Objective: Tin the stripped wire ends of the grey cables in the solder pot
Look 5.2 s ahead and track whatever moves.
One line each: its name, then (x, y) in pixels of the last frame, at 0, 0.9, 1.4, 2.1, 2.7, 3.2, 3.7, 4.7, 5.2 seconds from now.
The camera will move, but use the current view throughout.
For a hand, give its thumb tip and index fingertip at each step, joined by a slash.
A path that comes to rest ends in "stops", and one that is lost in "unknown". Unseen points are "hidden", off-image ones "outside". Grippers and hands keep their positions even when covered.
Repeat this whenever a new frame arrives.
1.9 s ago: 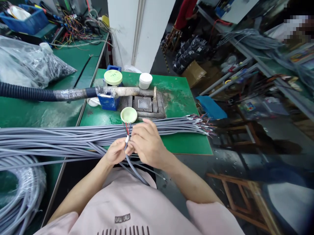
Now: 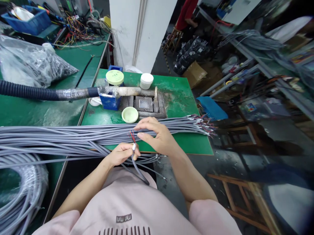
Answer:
grey cable with stripped wire ends: (134, 163) (136, 156) (156, 131) (152, 137) (144, 109) (140, 116) (140, 116) (157, 106) (149, 156)
left hand: (133, 150)/(139, 155) (133, 143)/(139, 146) (138, 130)/(141, 129) (137, 126)/(141, 130) (88, 212)/(91, 215) (85, 230)/(94, 221) unknown
right hand: (140, 133)/(135, 133) (145, 132)/(141, 134) (156, 134)/(152, 126) (147, 136)/(144, 129) (134, 108)/(132, 110) (126, 112)/(126, 113) (129, 111)/(127, 112) (145, 99)/(144, 101) (141, 148)/(132, 149)

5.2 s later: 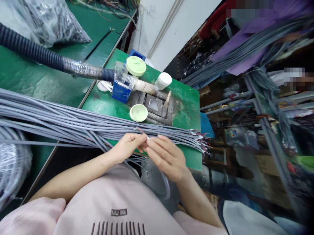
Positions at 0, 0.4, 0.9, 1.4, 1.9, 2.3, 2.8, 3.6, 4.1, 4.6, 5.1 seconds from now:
grey cable with stripped wire ends: (161, 168) (154, 170) (153, 168) (151, 168) (153, 169) (162, 177) hidden hidden hidden hidden hidden
grey cable with stripped wire ends: hidden hidden hidden hidden hidden hidden hidden (154, 147) (233, 179) (146, 161) (149, 163)
left hand: (149, 136)/(150, 148) (156, 156)/(150, 170) (151, 151)/(146, 151) (152, 153)/(146, 152) (153, 153)/(147, 153) (167, 168)/(166, 167) (155, 140)/(153, 138) (137, 131)/(137, 130) (140, 157)/(142, 156) (149, 148)/(147, 147) (141, 143)/(139, 142)
right hand: (152, 156)/(143, 155) (150, 164)/(146, 172) (148, 162)/(144, 172) (146, 163)/(145, 174) (147, 164)/(144, 173) (159, 173)/(152, 180) (157, 182)/(156, 190) (156, 154)/(148, 152) (237, 180)/(228, 165) (149, 172)/(142, 169) (147, 163)/(140, 160)

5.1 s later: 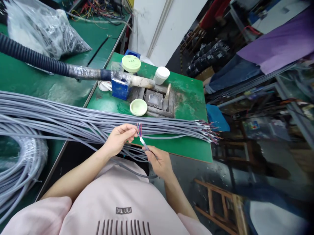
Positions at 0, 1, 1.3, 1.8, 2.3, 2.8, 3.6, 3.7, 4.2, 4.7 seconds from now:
grey cable with stripped wire ends: (149, 150) (152, 143) (154, 143) (152, 148) (151, 141) (157, 128) (165, 119) (167, 119) stops
left hand: (138, 131)/(138, 132) (148, 136)/(146, 137) (149, 135)/(147, 136) (149, 134)/(147, 134) (147, 127)/(146, 128) (138, 133)/(141, 129) stops
right hand: (147, 151)/(141, 149) (149, 138)/(147, 133) (151, 136)/(150, 133) (151, 134)/(150, 135) (150, 125)/(149, 128) (141, 105)/(142, 110) (155, 96)/(157, 101) (160, 95)/(161, 100) stops

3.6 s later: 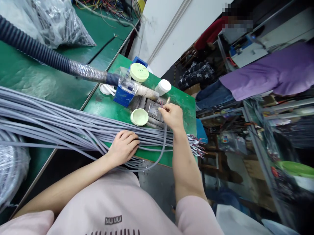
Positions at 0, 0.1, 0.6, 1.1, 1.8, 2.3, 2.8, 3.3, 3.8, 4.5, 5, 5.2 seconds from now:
grey cable with stripped wire ends: (165, 133) (166, 132) (166, 132) (166, 132) (168, 132) (153, 161) (152, 163) (150, 171) (148, 170) (183, 134) (172, 118) (167, 115)
left hand: (138, 145)/(141, 143) (138, 145)/(141, 143) (138, 145)/(141, 142) (138, 145)/(140, 142) (138, 145)/(141, 143) (150, 149)/(148, 145) (152, 152)/(156, 154) (156, 161)/(155, 162) (147, 155)/(147, 149) (143, 149)/(143, 140) (132, 143)/(133, 134) (131, 143)/(133, 134)
right hand: (158, 108)/(159, 114) (162, 108)/(163, 113) (160, 109)/(160, 113) (160, 109)/(161, 112) (165, 114)/(169, 121) (149, 146)/(151, 153) (152, 160)/(146, 159) (157, 154)/(156, 151) (155, 150)/(154, 151) (178, 134)/(172, 128) (160, 115)/(154, 114) (156, 114)/(150, 113)

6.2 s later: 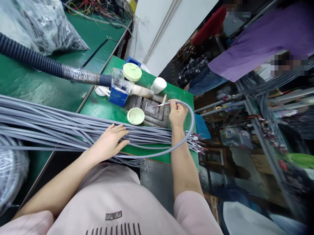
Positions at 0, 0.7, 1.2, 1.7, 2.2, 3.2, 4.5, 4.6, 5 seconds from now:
grey cable with stripped wire ends: (181, 102) (181, 107) (151, 157) (153, 167) (152, 168) (150, 172) (149, 167) stops
left hand: (129, 141)/(130, 133) (129, 140)/(130, 132) (148, 149)/(149, 151) (147, 161)/(148, 163) (147, 162)/(147, 165) (150, 156)/(143, 155) (144, 148)/(139, 148) (143, 149)/(138, 150) (139, 151)/(141, 148)
right hand: (173, 100)/(168, 103) (177, 106)/(170, 107) (151, 159)/(150, 153) (147, 165)/(145, 171) (147, 166)/(147, 175) (149, 170)/(143, 174) (147, 166)/(143, 172) stops

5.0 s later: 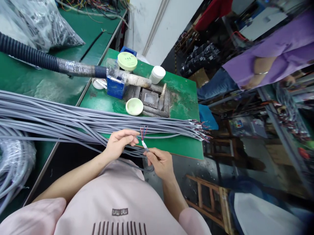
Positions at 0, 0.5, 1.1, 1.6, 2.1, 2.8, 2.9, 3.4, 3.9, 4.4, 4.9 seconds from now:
grey cable with stripped wire ends: (149, 153) (147, 154) (148, 146) (151, 146) (150, 141) (146, 127) (145, 127) (151, 122) (151, 122) (165, 112) (165, 115)
left hand: (136, 137)/(139, 135) (142, 135)/(140, 135) (145, 136)/(143, 138) (148, 135)/(144, 139) (148, 129)/(145, 130) (133, 113)/(131, 115) (133, 114)/(132, 115) (128, 123)/(130, 120) stops
right hand: (147, 152)/(144, 158) (145, 153)/(143, 159) (143, 135)/(143, 141) (147, 135)/(146, 132) (149, 126)/(149, 129) (134, 111)/(140, 118) (134, 110)/(140, 117) (137, 103)/(142, 107) (134, 105)/(136, 108) (154, 95)/(159, 98) (155, 96)/(157, 99)

